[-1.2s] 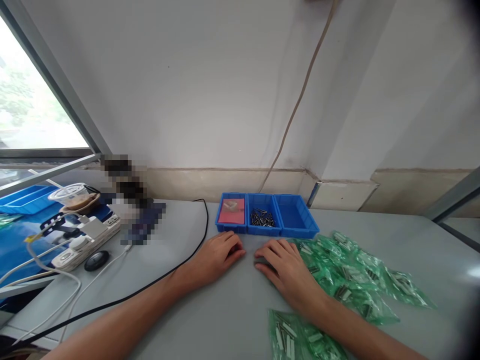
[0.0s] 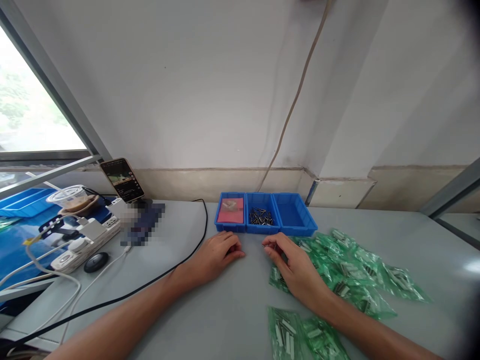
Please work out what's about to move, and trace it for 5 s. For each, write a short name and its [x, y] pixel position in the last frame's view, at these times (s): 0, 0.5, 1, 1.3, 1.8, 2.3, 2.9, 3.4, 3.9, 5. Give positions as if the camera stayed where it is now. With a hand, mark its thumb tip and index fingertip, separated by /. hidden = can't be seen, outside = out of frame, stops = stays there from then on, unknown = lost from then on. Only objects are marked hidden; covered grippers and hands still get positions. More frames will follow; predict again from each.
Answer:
right hand: [270, 246]/[264, 249] [273, 243]/[265, 242] [272, 241]/[266, 241] [276, 239]/[268, 241] [275, 238]/[268, 238] [277, 239]/[269, 236] [274, 240]/[268, 239] [275, 240]/[267, 236] [273, 240]/[269, 244] [271, 241]/[271, 247]

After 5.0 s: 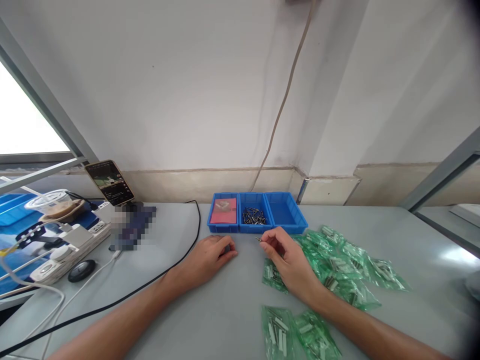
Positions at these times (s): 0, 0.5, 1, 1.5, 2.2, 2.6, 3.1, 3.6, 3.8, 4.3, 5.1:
small metal screw: [262, 241] [261, 240] [262, 238] [262, 238] [266, 225] hidden hidden hidden hidden hidden hidden
bunch of dark screws: hidden hidden hidden hidden hidden hidden [226, 255] [216, 260] [226, 253] hidden hidden
left hand: [235, 253]/[232, 252] [235, 253]/[231, 252] [235, 253]/[232, 253] [235, 253]/[232, 253] [236, 253]/[231, 253] [236, 253]/[232, 253] [236, 257]/[235, 254] [226, 276]/[218, 251] [233, 257]/[226, 251] [240, 258]/[236, 252] [241, 254]/[236, 249]
right hand: [263, 240]/[263, 245] [266, 239]/[262, 247] [265, 240]/[264, 245] [267, 238]/[262, 245] [268, 227]/[271, 242] [263, 232]/[259, 227] [262, 241]/[258, 239] [261, 243]/[256, 241] [262, 242]/[257, 239] [253, 254]/[246, 255] [261, 245]/[264, 252]

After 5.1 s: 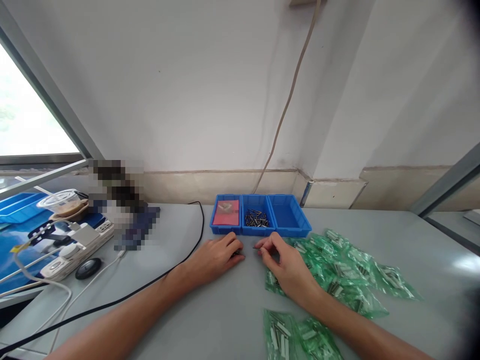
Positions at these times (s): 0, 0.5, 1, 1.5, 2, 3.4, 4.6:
right hand: [263, 248]/[266, 255] [267, 240]/[261, 246] [264, 242]/[263, 249] [263, 245]/[256, 251] [271, 248]/[253, 248] [267, 255]/[246, 256] [265, 254]/[247, 253]

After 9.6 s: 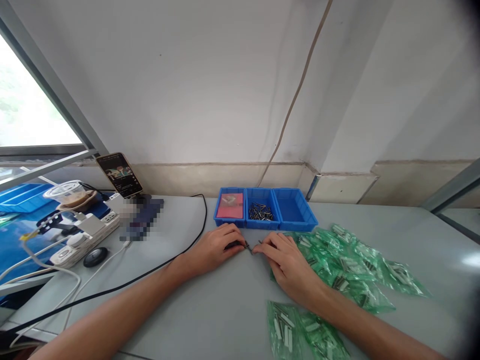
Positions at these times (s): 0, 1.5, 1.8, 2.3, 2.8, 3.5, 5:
small metal screw: [249, 248] [250, 252] [251, 254] [253, 260] [253, 260] [255, 258] [249, 248]
small metal screw: [260, 242] hidden [250, 246] [249, 242] [252, 245] [261, 242] [272, 232]
left hand: [243, 247]/[246, 246] [243, 249]/[246, 250] [244, 251]/[246, 251] [245, 255]/[248, 257] [246, 255]/[248, 256] [246, 254]/[248, 253] [244, 247]/[244, 248]
right hand: [270, 249]/[254, 253] [269, 252]/[250, 254] [272, 251]/[252, 249] [270, 251]/[252, 248] [271, 250]/[252, 250] [270, 250]/[253, 256] [276, 234]/[275, 221]

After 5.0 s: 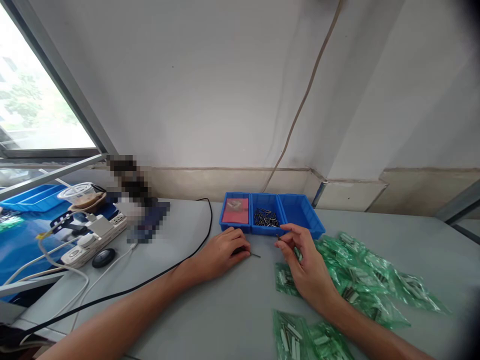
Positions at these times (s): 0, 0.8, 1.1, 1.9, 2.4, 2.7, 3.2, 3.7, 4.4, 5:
right hand: [282, 240]/[281, 228] [280, 238]/[277, 245] [280, 240]/[272, 238] [279, 240]/[278, 242] [279, 240]/[274, 243] [274, 242]/[276, 248] [278, 230]/[273, 231] [265, 256]/[264, 262] [269, 252]/[269, 260] [273, 247]/[267, 251]

